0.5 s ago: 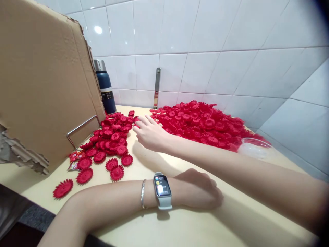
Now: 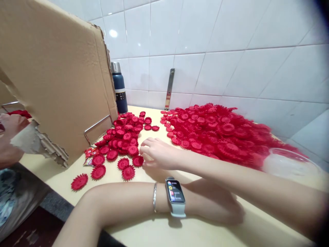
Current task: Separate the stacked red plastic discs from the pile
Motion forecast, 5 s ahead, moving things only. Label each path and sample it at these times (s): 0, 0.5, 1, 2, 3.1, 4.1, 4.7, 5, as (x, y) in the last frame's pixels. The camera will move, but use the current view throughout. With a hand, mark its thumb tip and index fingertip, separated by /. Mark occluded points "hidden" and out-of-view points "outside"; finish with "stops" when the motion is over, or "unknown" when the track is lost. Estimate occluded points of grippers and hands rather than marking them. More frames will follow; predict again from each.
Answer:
red spiky plastic disc: (138, 161) (150, 150) (190, 180) (245, 179) (238, 178) (248, 183) stops
right hand: (145, 163)/(145, 160) (156, 151)/(155, 154) (200, 197)/(184, 177) (248, 188)/(246, 169) (239, 191)/(235, 167) (241, 186)/(245, 180) (244, 184)/(238, 172) (246, 190)/(244, 171)

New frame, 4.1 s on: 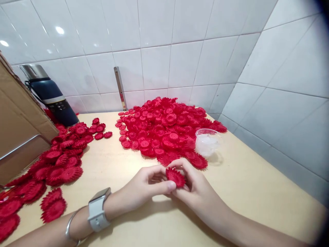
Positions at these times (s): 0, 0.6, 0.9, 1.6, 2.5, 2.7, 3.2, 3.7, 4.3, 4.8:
red spiky plastic disc: (175, 178) (174, 175) (171, 179) (175, 198) (169, 190) (174, 192) (177, 200) (177, 205) (169, 191) (178, 211)
left hand: (176, 186)/(181, 185) (173, 180)/(173, 175) (175, 185)/(185, 187) (185, 214)/(175, 211) (179, 197)/(173, 211) (185, 207)/(176, 209) (187, 212)/(174, 218) (183, 206)/(179, 219) (177, 187)/(174, 206) (187, 212)/(185, 225)
right hand: (168, 185)/(170, 177) (169, 182)/(164, 171) (168, 190)/(164, 171) (171, 200)/(176, 205) (169, 201)/(174, 197) (175, 201)/(175, 198) (173, 199)/(181, 209) (173, 202)/(180, 209) (170, 204)/(172, 187) (174, 199)/(181, 212)

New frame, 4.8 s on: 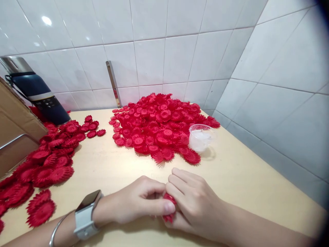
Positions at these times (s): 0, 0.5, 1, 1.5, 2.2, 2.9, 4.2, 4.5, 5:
red spiky plastic disc: (169, 207) (167, 197) (168, 195) (166, 192) (165, 183) (163, 185) (161, 178) (166, 184) (170, 204)
left hand: (178, 209)/(176, 221) (175, 206)/(172, 214) (179, 208)/(174, 209) (174, 199)/(173, 209) (173, 209)/(178, 170) (168, 189)/(173, 198) (166, 183)/(168, 195) (170, 191)/(173, 197) (176, 220)/(181, 211)
right hand: (166, 196)/(173, 208) (163, 200)/(172, 199) (160, 204)/(172, 200) (165, 193)/(173, 204) (166, 191)/(159, 177) (162, 195)/(165, 188) (163, 191)/(160, 166) (163, 194)/(166, 188) (162, 202)/(176, 210)

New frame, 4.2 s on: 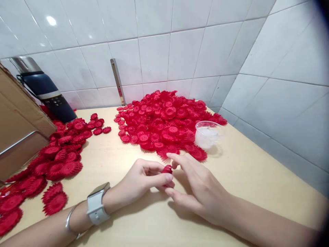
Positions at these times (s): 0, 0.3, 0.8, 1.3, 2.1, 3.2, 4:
red spiky plastic disc: (168, 173) (173, 178) (177, 198) (176, 197) (177, 205) (172, 182) (178, 198)
left hand: (173, 178)/(175, 189) (177, 185)/(180, 192) (184, 212)/(189, 204) (182, 210)/(185, 203) (182, 224)/(184, 207) (180, 191)/(184, 201) (185, 211)/(187, 210)
right hand: (169, 185)/(167, 161) (170, 188)/(172, 183) (169, 195)/(183, 204) (169, 197)/(185, 204) (173, 204)/(184, 210) (168, 196)/(182, 192) (169, 190)/(182, 196)

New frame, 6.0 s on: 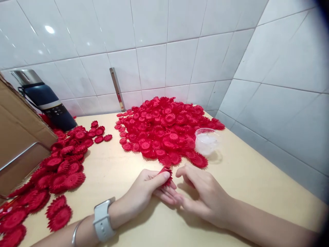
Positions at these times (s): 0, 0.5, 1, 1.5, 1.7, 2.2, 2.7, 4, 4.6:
red spiky plastic disc: (166, 176) (179, 186) (177, 172) (176, 177) (175, 178) (175, 180) (164, 180) (175, 180) (186, 160)
left hand: (174, 174)/(181, 194) (177, 172)/(187, 200) (172, 167)/(186, 173) (182, 182)/(189, 180) (181, 182)/(187, 183) (176, 176)/(188, 187) (173, 177)/(176, 189) (176, 184)/(180, 173) (161, 159)/(172, 167)
right hand: (178, 191)/(176, 184) (173, 193)/(176, 186) (173, 179)/(170, 170) (180, 180)/(173, 183) (174, 183)/(170, 172) (180, 183)/(170, 184) (167, 197)/(165, 166) (180, 178)/(167, 174) (183, 158)/(176, 151)

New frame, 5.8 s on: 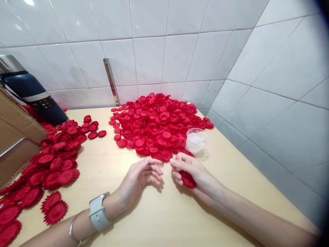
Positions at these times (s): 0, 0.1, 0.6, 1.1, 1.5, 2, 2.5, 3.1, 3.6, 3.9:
red spiky plastic disc: (188, 179) (190, 181) (193, 183) (193, 182) (183, 185) (188, 186) (172, 181) (170, 175) (164, 181) (162, 171)
left hand: (150, 158)/(163, 165) (150, 158)/(163, 165) (150, 159)/(163, 165) (154, 161)/(165, 167) (153, 160)/(165, 167) (153, 160)/(165, 166) (160, 167)/(172, 172) (171, 184)/(171, 165) (170, 184)/(170, 182) (163, 175)/(163, 162)
right hand: (171, 159)/(181, 169) (177, 153)/(182, 168) (182, 152)/(181, 163) (182, 151)/(183, 165) (178, 156)/(174, 165) (190, 150)/(187, 164) (178, 161)/(171, 166) (211, 124)/(208, 130) (188, 154)/(187, 159) (174, 169)/(176, 174)

